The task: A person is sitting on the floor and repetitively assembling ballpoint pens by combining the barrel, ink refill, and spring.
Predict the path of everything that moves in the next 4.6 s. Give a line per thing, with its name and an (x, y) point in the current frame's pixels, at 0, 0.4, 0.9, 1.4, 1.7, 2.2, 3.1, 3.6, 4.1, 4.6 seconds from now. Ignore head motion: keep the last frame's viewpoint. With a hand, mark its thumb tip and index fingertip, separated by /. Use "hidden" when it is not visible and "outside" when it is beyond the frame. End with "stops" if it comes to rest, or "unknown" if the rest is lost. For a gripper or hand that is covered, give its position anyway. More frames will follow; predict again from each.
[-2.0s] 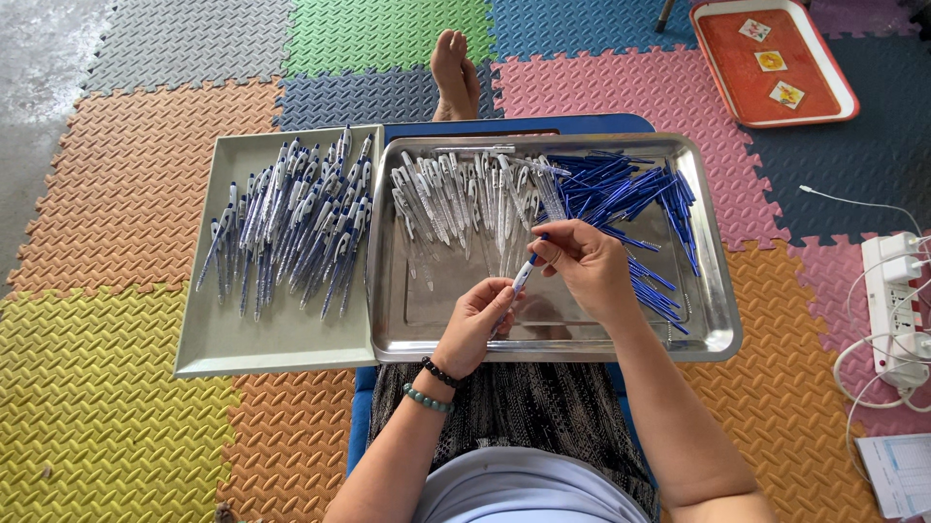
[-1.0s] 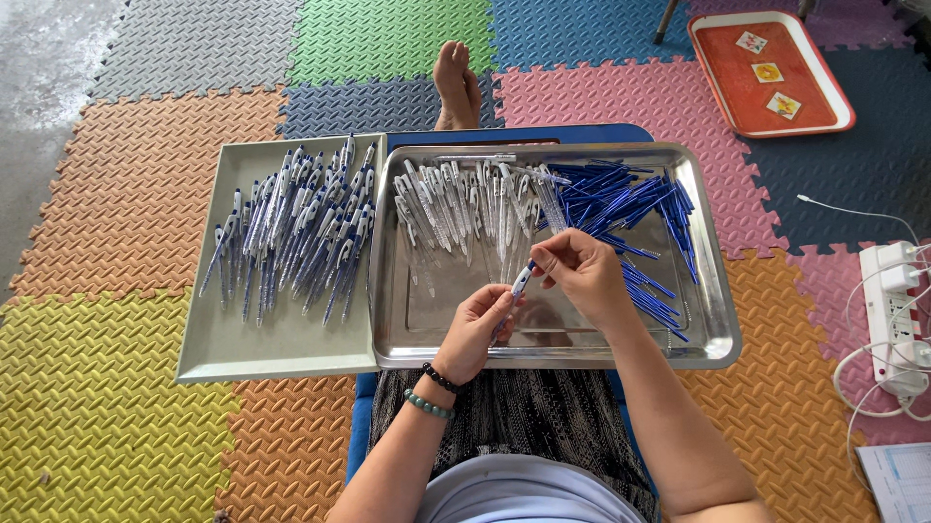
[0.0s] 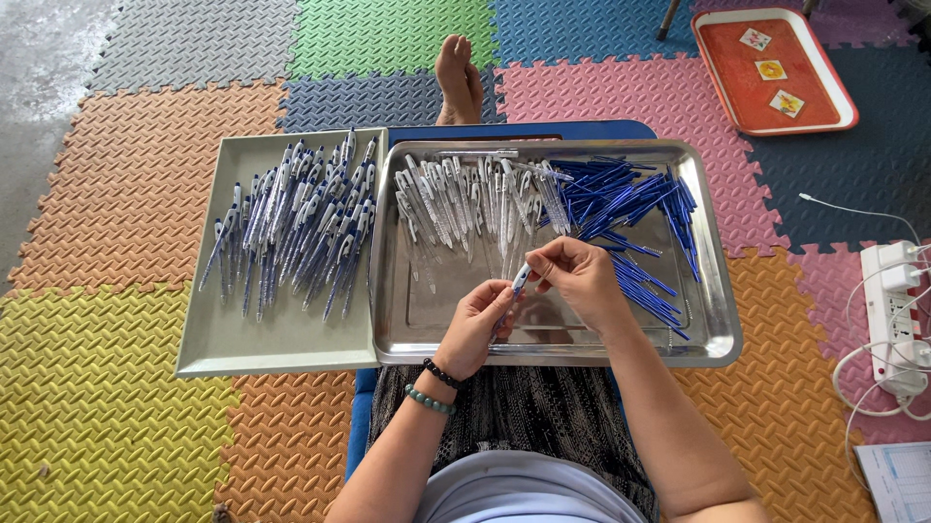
clear pen with white clip and blue refill: (514, 293) (514, 294) (516, 294) (466, 257) (336, 253) (342, 259) (354, 268) stops
clear pen barrel with white clip: hidden hidden hidden hidden hidden hidden (429, 251) (492, 275) (498, 276) (510, 283)
left hand: (510, 290)/(519, 290) (511, 290)/(519, 289) (512, 292)/(519, 291) (464, 283)/(462, 248) (343, 261)/(334, 235) (368, 262)/(365, 242) (453, 285)/(422, 255) (506, 293)/(506, 292) (510, 300)/(508, 285) (517, 303)/(518, 283)
right hand: (528, 254)/(531, 261) (527, 258)/(531, 264) (530, 257)/(534, 266) (592, 257)/(591, 251) (650, 252)/(654, 249) (605, 288)/(608, 283) (600, 280)/(590, 274) (596, 281)/(594, 279) (593, 282)/(593, 281) (590, 275)/(593, 269)

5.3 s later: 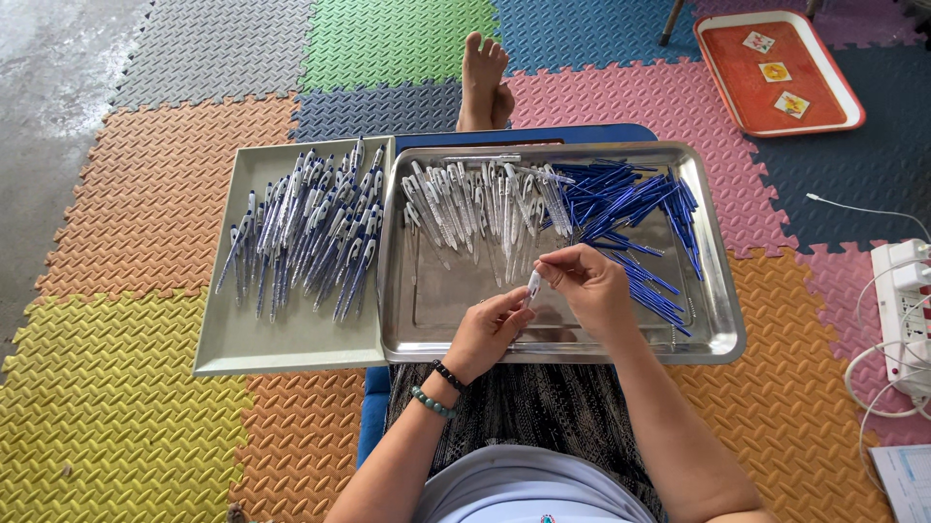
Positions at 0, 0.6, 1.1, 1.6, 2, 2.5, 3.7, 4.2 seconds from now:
clear pen barrel with white clip: (527, 299) (522, 292) (507, 286) (512, 284) (519, 288) (515, 285) (515, 290) (519, 294)
blue ink refill: hidden hidden hidden hidden (618, 262) (582, 278) (591, 238) (579, 234)
left hand: (527, 313)/(532, 288) (523, 309)/(527, 285) (508, 302)/(510, 276) (511, 302)/(514, 277) (517, 304)/(522, 283) stops
right hand: (537, 266)/(545, 257) (624, 240)/(630, 238) (649, 271)/(650, 269) (645, 275)/(647, 274) (607, 256)/(606, 253) (569, 280)/(573, 278) (595, 228)/(629, 203) (589, 224)/(618, 204)

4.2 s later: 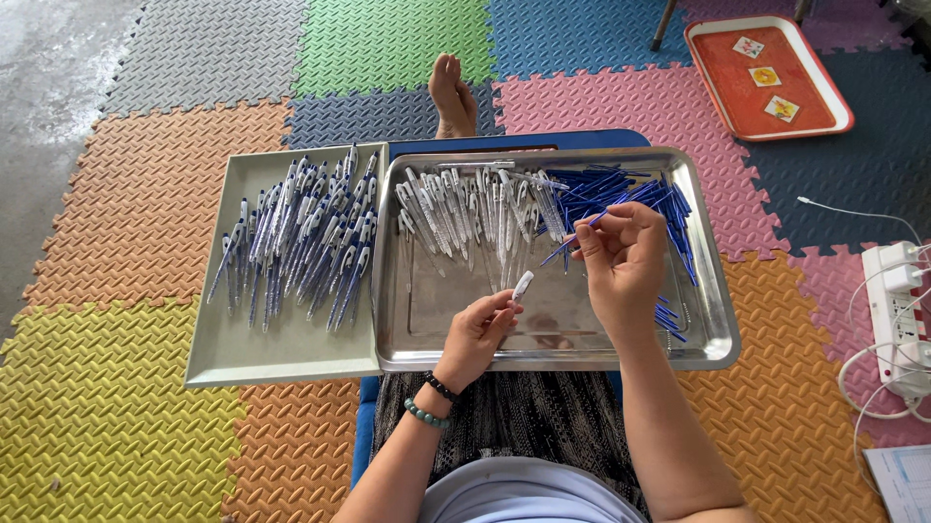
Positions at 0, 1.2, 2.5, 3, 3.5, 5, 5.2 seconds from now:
clear pen barrel with white clip: (514, 299) (513, 294) (492, 294) (503, 299) stops
blue ink refill: (573, 240) (514, 295) (492, 298) (500, 303) hidden hidden hidden
blue pen plunger: hidden hidden (516, 307) (543, 258) (535, 262) (530, 270) (528, 271)
right hand: (583, 230)/(611, 209) (533, 256)/(530, 262) (520, 316)/(520, 304) (546, 246)/(552, 243) (535, 254)/(543, 249) (535, 258)/(534, 258) (530, 263)/(529, 261)

